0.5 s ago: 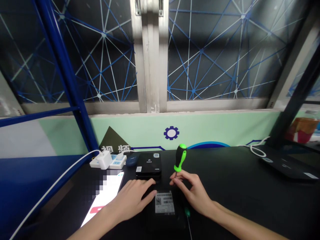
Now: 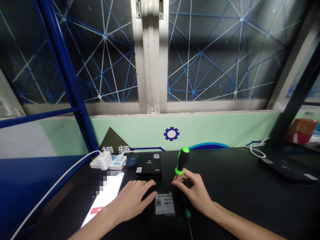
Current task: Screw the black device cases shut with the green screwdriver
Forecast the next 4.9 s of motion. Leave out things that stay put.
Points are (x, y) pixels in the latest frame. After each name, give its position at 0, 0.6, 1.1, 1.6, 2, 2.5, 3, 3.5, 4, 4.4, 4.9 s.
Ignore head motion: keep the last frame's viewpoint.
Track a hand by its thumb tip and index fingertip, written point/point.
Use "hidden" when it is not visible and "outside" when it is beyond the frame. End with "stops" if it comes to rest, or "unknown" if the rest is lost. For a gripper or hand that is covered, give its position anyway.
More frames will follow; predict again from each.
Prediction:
right hand: (173, 180)/(176, 183) (174, 180)/(173, 182) (171, 180)/(172, 182) (172, 180)/(175, 182) (173, 179)/(174, 181) (173, 179)/(173, 182) (173, 179)/(173, 180) (175, 179)/(170, 177) (175, 177)/(175, 180) (175, 177)/(172, 179) (172, 181)/(174, 183)

